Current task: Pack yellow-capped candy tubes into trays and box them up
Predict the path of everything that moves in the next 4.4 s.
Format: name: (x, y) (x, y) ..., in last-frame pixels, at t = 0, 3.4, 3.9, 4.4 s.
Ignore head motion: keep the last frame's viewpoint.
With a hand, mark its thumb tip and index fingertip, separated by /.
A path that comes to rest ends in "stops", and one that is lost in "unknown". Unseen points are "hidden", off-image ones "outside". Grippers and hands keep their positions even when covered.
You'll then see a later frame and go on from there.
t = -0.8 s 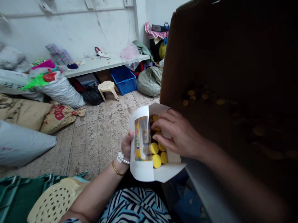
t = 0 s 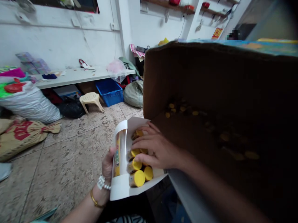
white and yellow windowed candy box: (134, 159) (118, 161) (117, 162) (116, 163)
yellow-capped candy tube: hidden (114, 169) (110, 175) (108, 181)
left hand: (116, 147)/(133, 140) (96, 149)/(115, 145) unknown
right hand: (137, 156)/(135, 152) (114, 182)/(106, 172) (121, 159)/(126, 154) (149, 124)/(149, 116)

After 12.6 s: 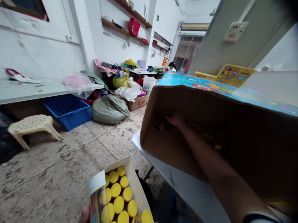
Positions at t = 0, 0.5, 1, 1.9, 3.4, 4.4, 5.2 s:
white and yellow windowed candy box: hidden (132, 201) outside (148, 217) (151, 219) (153, 216) (150, 212)
yellow-capped candy tube: hidden outside outside outside (171, 222) (174, 222) (170, 218)
yellow-capped candy tube: hidden hidden hidden hidden hidden (171, 178) (155, 177)
right hand: (164, 117)/(165, 115) (167, 129)/(166, 127) (193, 146)/(191, 143) (177, 141)/(175, 137) (159, 200)/(158, 185) (174, 185)/(170, 172) (177, 140)/(171, 135)

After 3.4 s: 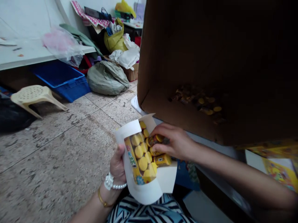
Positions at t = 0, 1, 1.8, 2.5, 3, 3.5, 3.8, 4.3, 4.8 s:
white and yellow windowed candy box: (146, 159) (148, 157) (145, 153) (145, 155) (149, 158) (140, 159) (138, 150) (139, 151) (139, 153)
yellow-capped candy tube: (163, 160) (165, 160) (162, 157) (160, 160) (165, 159) (157, 163) (155, 156) (153, 160) (154, 164)
yellow-capped candy tube: (158, 151) (161, 150) (158, 146) (157, 150) (162, 150) (154, 152) (151, 146) (153, 144) (153, 156)
yellow-capped candy tube: (156, 140) (156, 141) (154, 138) (153, 142) (157, 141) (150, 143) (147, 138) (149, 135) (152, 148)
yellow-capped candy tube: hidden (167, 131) (151, 130) (150, 133) (154, 133) (147, 134) (143, 130) (146, 128) (148, 139)
yellow-capped candy tube: hidden hidden hidden (162, 119) (153, 124) (144, 126) (140, 123) (142, 120) (145, 131)
yellow-capped candy tube: hidden hidden hidden hidden hidden hidden (168, 130) (161, 154) hidden
left hand: (122, 144)/(138, 137) (126, 144)/(141, 138) (124, 140)/(137, 140) (124, 144)/(140, 140) (129, 143)/(144, 139) (117, 144)/(133, 138) (117, 142)/(130, 138) (120, 142)/(128, 135) (117, 143)/(131, 139)
right hand: (154, 146)/(154, 137) (168, 136)/(166, 127) (176, 102)/(171, 98) (163, 124)/(162, 110) (150, 129)/(151, 112) (186, 107)/(187, 107) (166, 136)/(159, 126) (156, 164)/(158, 156) (194, 115)/(194, 116)

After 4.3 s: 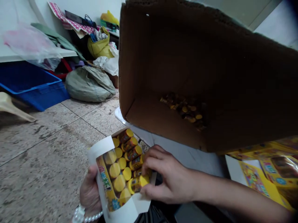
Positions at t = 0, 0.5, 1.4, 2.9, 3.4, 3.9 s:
white and yellow windowed candy box: (121, 175) (122, 177) (122, 186) (127, 178) (131, 176) (132, 182)
yellow-capped candy tube: (138, 184) (139, 189) (140, 198) (145, 186) (149, 186) (151, 194)
yellow-capped candy tube: (137, 163) (138, 178) (134, 182) (139, 173) (144, 172) (144, 180)
yellow-capped candy tube: (133, 153) (137, 168) (134, 171) (137, 163) (140, 159) (140, 166)
yellow-capped candy tube: (129, 144) (132, 157) (132, 162) (140, 150) (138, 144) (139, 150)
yellow-capped candy tube: (125, 136) (129, 148) (128, 152) (132, 147) (134, 135) (135, 140)
left hand: (96, 166)/(107, 157) (93, 168)/(112, 159) (90, 174)/(112, 160) (101, 166)/(119, 155) (105, 162)/(123, 150) (107, 167)/(123, 164)
right hand: (142, 190)/(144, 177) (180, 123)/(179, 124) (180, 116)/(183, 117) (143, 155)/(148, 149) (182, 117)/(188, 119) (187, 109)/(192, 109)

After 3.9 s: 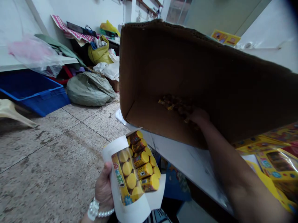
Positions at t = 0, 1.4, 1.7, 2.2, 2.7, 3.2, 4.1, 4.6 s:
white and yellow windowed candy box: (134, 174) (130, 178) (131, 178) (127, 163) (131, 158) (133, 151) (132, 155) (138, 156)
yellow-capped candy tube: (150, 183) (147, 189) (147, 187) (144, 172) (146, 167) (149, 161) (148, 164) (154, 163)
yellow-capped candy tube: (144, 172) (140, 177) (141, 176) (137, 162) (141, 157) (142, 152) (141, 155) (147, 154)
yellow-capped candy tube: (141, 160) (137, 165) (138, 162) (132, 151) (137, 148) (139, 142) (137, 146) (141, 145)
yellow-capped candy tube: (139, 146) (134, 153) (135, 151) (130, 134) (132, 140) (134, 135) (132, 138) (129, 142)
yellow-capped candy tube: (135, 138) (131, 144) (131, 142) (131, 136) (131, 129) (132, 126) (130, 129) (133, 128)
yellow-capped candy tube: hidden (175, 136) (142, 142) hidden hidden hidden hidden hidden
yellow-capped candy tube: hidden (140, 112) (140, 112) (140, 112) (143, 113) (148, 112) (155, 113) hidden
left hand: (111, 162)/(125, 157) (106, 170)/(124, 159) (108, 168)/(126, 160) (100, 157)/(121, 145) (108, 150)/(126, 143) (110, 144)/(128, 137) (107, 148)/(128, 137) (112, 148)/(132, 137)
right hand: (183, 111)/(187, 110) (174, 133)/(170, 127) (143, 145)/(139, 142) (132, 135)/(128, 130) (141, 115)/(138, 113) (146, 114)/(142, 111) (151, 106)/(142, 100) (132, 132)/(129, 123)

